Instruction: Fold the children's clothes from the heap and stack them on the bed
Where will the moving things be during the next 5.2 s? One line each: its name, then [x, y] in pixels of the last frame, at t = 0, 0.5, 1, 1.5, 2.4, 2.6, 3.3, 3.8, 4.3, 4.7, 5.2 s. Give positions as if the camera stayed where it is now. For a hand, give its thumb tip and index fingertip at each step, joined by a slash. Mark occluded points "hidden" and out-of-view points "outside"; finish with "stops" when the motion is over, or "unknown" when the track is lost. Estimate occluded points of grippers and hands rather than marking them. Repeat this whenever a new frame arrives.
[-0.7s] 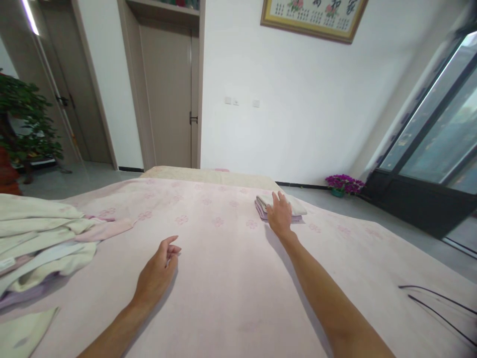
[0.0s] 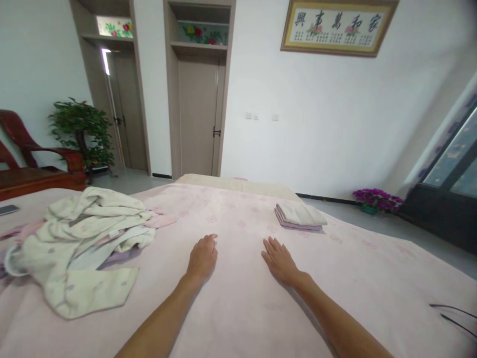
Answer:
cream patterned shirt with purple collar: [101, 206] [101, 206] [108, 204] [103, 197] [224, 265] [226, 265] [234, 280] [243, 280] [243, 280] [244, 279] [247, 282]
left hand: [211, 249]/[217, 238] [163, 235]/[171, 225] [76, 223]/[79, 216] [137, 197]/[139, 189] [212, 266]/[210, 262] [211, 265]/[212, 264] [215, 272]/[219, 267] [216, 283]/[221, 282] [216, 283]/[222, 282] [216, 283]/[222, 283] [209, 307]/[221, 290]
right hand: [263, 255]/[264, 243] [270, 287]/[267, 267] [270, 287]/[268, 268] [272, 287]/[269, 269] [273, 286]/[266, 271] [269, 288]/[263, 276] [300, 274]/[296, 263] [314, 275]/[309, 264] [307, 277]/[303, 264] [301, 273]/[299, 266] [311, 274]/[310, 269]

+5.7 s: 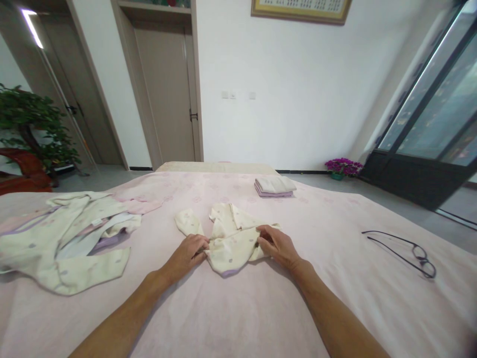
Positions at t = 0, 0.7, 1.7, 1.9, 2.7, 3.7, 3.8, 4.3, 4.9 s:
cream patterned shirt with purple collar: [231, 244] [226, 232] [223, 232] [229, 218] [237, 243] [238, 247] stops
left hand: [209, 253]/[209, 253] [189, 229]/[190, 227] [184, 232]/[185, 233] [176, 205]/[177, 208] unknown
right hand: [260, 241]/[256, 232] [286, 228]/[281, 223] [272, 230]/[270, 229] [281, 210]/[279, 210] [269, 187]/[271, 189] [304, 204]/[305, 208] [298, 209]/[301, 209] [315, 208]/[315, 210] [305, 207]/[306, 210]

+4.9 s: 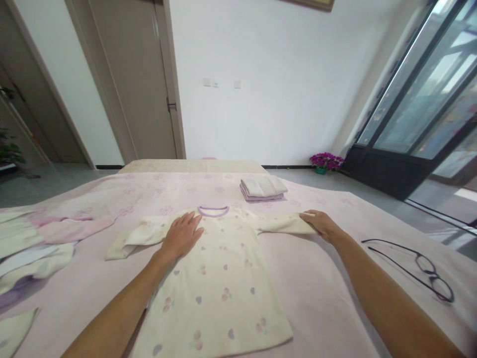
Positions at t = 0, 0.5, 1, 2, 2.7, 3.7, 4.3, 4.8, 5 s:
left hand: [202, 229]/[201, 217] [201, 229]/[201, 217] [201, 229]/[201, 217] [200, 228]/[200, 218] [196, 225]/[199, 220] [106, 230]/[102, 225] [140, 231]/[149, 222] [160, 238]/[155, 227] [167, 228]/[163, 222]
right hand: [300, 216]/[300, 217] [305, 219]/[308, 219] [247, 233]/[246, 221] [288, 227]/[289, 215] [250, 232]/[253, 220] stops

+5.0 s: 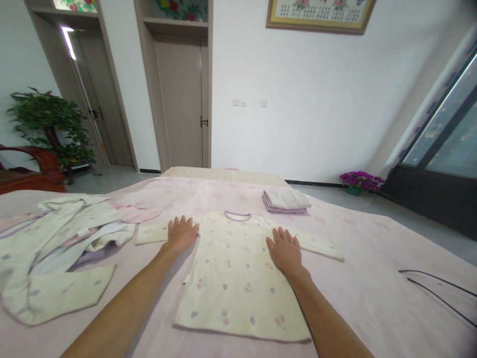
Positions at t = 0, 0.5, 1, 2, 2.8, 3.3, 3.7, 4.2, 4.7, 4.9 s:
left hand: [200, 224]/[196, 220] [228, 227]/[224, 216] [228, 226]/[223, 215] [223, 242]/[222, 227] [200, 319]/[218, 289] [221, 314]/[235, 293] outside/[242, 325] [220, 322]/[233, 314] [211, 231]/[209, 220] [203, 234]/[204, 222]
right hand: [270, 240]/[275, 230] [270, 240]/[272, 231] [246, 229]/[251, 220] [247, 225]/[252, 214] [239, 349]/[223, 301] [255, 294]/[249, 265] [266, 305]/[254, 283] [235, 261]/[233, 256] [233, 257]/[234, 241] [234, 257]/[234, 241]

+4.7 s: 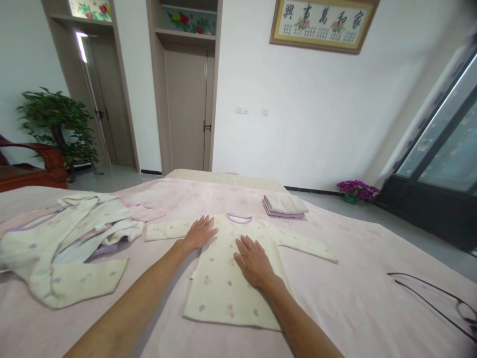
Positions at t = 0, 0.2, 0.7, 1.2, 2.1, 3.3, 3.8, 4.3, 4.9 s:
left hand: [216, 231]/[213, 220] [208, 233]/[208, 223] [179, 232]/[174, 222] [207, 228]/[206, 219] unknown

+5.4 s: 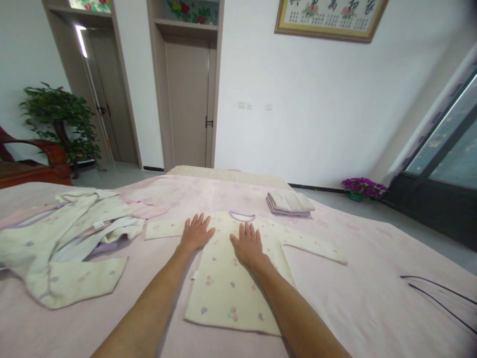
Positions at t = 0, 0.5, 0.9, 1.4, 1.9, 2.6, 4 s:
left hand: [214, 229]/[209, 218] [198, 228]/[193, 219] [180, 234]/[173, 224] [178, 246]/[170, 233] [176, 247]/[169, 235] [181, 257]/[180, 241] [186, 266]/[191, 249]
right hand: [232, 235]/[241, 225] [232, 236]/[242, 225] [233, 235]/[242, 225] [239, 237]/[250, 228] [300, 282]/[301, 266] [311, 272]/[313, 261] [321, 271]/[319, 261]

